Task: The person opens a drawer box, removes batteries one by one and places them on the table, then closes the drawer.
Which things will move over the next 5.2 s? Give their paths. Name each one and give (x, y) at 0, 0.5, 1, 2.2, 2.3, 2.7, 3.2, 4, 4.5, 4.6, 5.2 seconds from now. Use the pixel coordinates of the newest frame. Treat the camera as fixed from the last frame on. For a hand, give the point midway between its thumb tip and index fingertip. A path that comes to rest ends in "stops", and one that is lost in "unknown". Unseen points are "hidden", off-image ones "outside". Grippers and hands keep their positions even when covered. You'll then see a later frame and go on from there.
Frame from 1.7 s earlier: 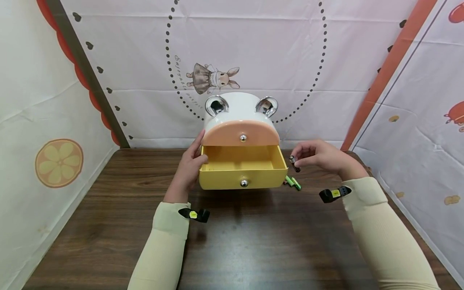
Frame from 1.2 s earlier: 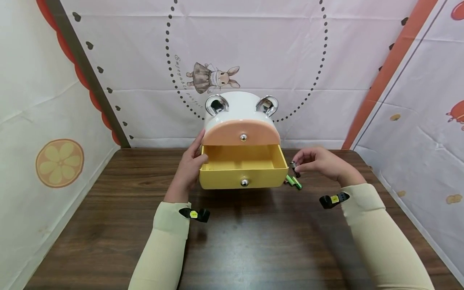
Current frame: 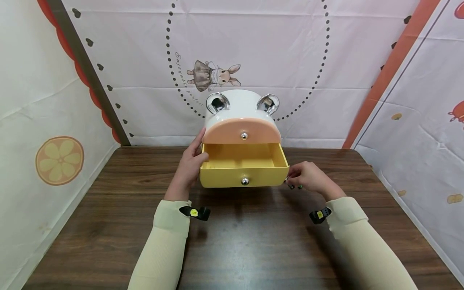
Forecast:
right hand: (284, 181) (281, 186) (280, 191) (285, 180) (286, 177) (289, 164) (287, 156) (281, 150) (274, 149) (272, 149) (262, 150)

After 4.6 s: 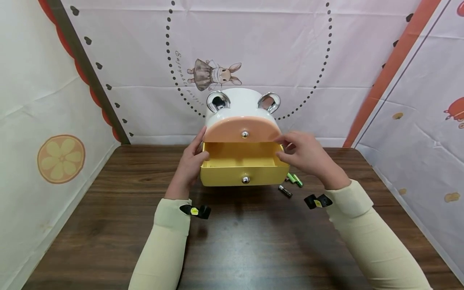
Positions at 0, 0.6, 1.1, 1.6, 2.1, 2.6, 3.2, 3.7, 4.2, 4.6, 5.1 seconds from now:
right hand: (273, 149) (264, 150) (261, 157) (258, 161) (255, 165) (253, 171) (254, 172) (255, 171) (253, 170) (250, 166) (254, 161)

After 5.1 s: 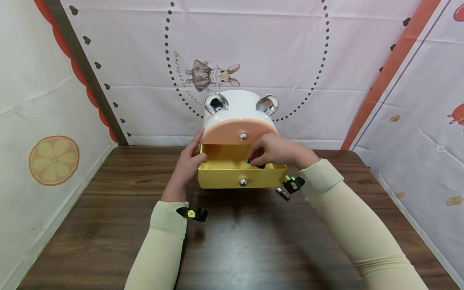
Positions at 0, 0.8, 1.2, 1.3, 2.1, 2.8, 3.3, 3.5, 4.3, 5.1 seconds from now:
blue and black battery: (255, 164) (265, 158) (275, 159) (277, 159) (288, 165) (293, 168) (295, 173) (295, 174) (293, 181) (292, 186)
right hand: (248, 164) (258, 157) (268, 158) (270, 158) (282, 161) (288, 166) (291, 169) (291, 171) (288, 178) (287, 183)

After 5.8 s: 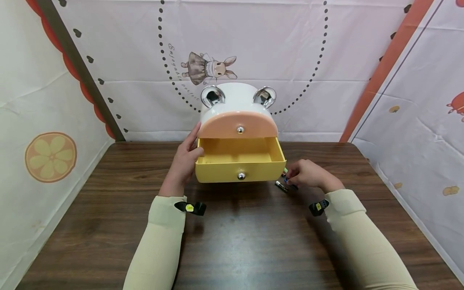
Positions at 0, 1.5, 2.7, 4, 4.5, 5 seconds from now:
right hand: (286, 182) (286, 185) (291, 159) (279, 148) (271, 148) (260, 149)

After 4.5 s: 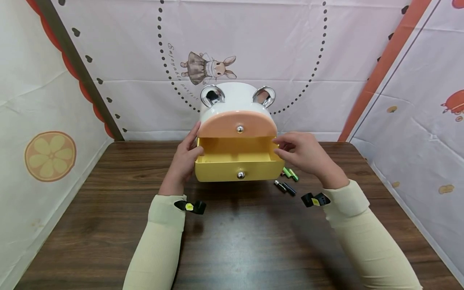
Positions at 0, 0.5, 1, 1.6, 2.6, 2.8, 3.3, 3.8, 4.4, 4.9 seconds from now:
right hand: (271, 148) (260, 149) (248, 149) (237, 150) (224, 151) (221, 152) (214, 154) (206, 157) (201, 158) (200, 161)

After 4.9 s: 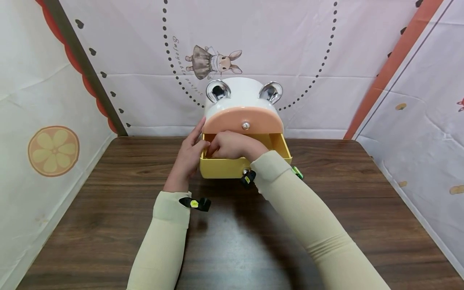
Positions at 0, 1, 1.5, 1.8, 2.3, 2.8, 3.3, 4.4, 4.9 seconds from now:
yellow battery: hidden hidden hidden hidden (222, 157) (227, 152) (235, 149) (260, 149) (273, 149)

